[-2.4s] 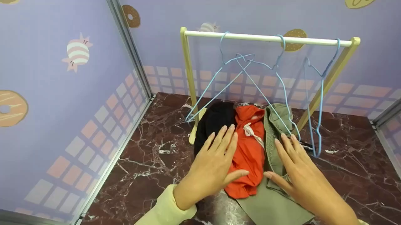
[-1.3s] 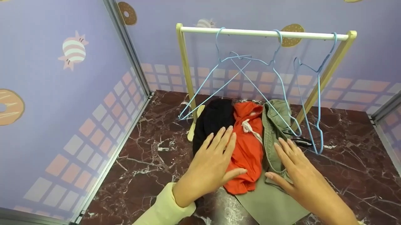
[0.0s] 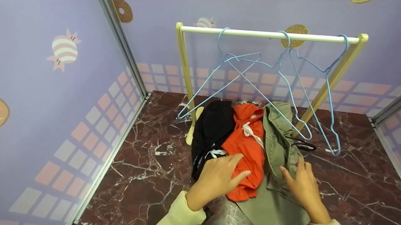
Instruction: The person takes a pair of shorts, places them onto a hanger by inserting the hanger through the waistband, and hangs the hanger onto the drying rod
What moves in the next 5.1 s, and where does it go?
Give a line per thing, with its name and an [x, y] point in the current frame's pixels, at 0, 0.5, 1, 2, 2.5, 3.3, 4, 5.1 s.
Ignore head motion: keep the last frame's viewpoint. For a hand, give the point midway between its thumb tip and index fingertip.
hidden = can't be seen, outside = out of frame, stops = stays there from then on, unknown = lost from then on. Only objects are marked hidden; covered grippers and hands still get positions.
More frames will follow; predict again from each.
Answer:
left hand: [244, 162] [244, 164] [245, 166] [257, 166] [269, 166] [268, 167] [269, 164] [263, 158]
right hand: [287, 158] [285, 161] [287, 164] [285, 164] [282, 166] [276, 175] [275, 178] [279, 185]

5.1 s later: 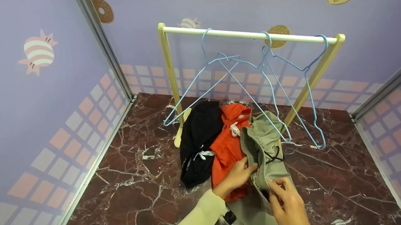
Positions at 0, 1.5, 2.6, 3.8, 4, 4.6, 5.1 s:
olive green shorts: [268, 162] [268, 173] [269, 174] [269, 174] [269, 175] [264, 177] [262, 177]
left hand: [251, 158] [247, 156] [250, 147] [250, 153] [249, 155] [242, 153] [237, 147]
right hand: [266, 184] [294, 186] [299, 191] [300, 190] [301, 190] [304, 189] [312, 187]

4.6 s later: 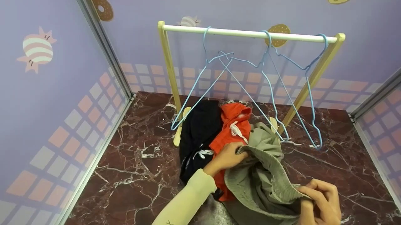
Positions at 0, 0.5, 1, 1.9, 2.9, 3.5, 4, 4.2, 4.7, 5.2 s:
olive green shorts: [263, 176] [261, 176] [262, 176] [262, 176] [258, 178] [256, 179] [253, 179] [252, 179] stops
left hand: [242, 152] [236, 146] [226, 148] [220, 149] [218, 151] [218, 154] [219, 155] [219, 155] [221, 156] [222, 157]
right hand: [303, 188] [311, 186] [319, 183] [318, 178] [307, 173] [300, 172] [292, 171] [290, 171] [284, 172] [294, 161]

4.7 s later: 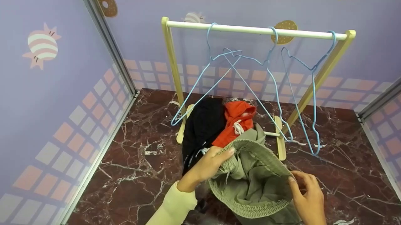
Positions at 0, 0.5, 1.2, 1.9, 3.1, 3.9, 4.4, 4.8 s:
blue wire hanger: [305, 93] [305, 93] [305, 93] [305, 93] [303, 91] [307, 91] [310, 90] [312, 89]
right hand: [288, 172] [299, 161] [301, 146] [301, 134] [302, 122] [312, 125] [315, 127] [318, 131]

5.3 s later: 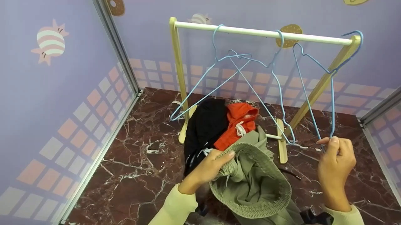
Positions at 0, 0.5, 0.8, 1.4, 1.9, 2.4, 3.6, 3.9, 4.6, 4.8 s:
blue wire hanger: [322, 93] [318, 99] [315, 105] [309, 116] [304, 125] [297, 130] [284, 138] [283, 139] [280, 141] [280, 143]
left hand: [225, 158] [226, 158] [226, 158] [226, 158] [225, 158] [224, 158] [224, 157] [223, 156] [216, 149] [217, 147]
right hand: [325, 138] [323, 142] [321, 146] [316, 157] [313, 163] [308, 169] [301, 175] [301, 176] [301, 180] [301, 182]

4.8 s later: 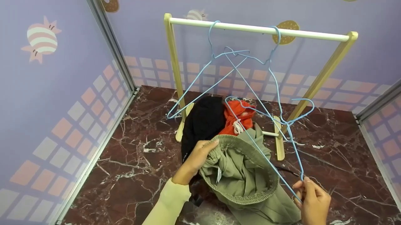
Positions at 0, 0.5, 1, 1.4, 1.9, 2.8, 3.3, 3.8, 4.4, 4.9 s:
blue wire hanger: [277, 140] [275, 144] [274, 148] [275, 152] [274, 156] [274, 163] [267, 168] [266, 172] hidden hidden
left hand: [214, 145] [214, 140] [216, 139] [211, 140] [206, 138] stops
right hand: [298, 179] [298, 182] [299, 185] [301, 188] [302, 192] [307, 201] [307, 206] [308, 209] unknown

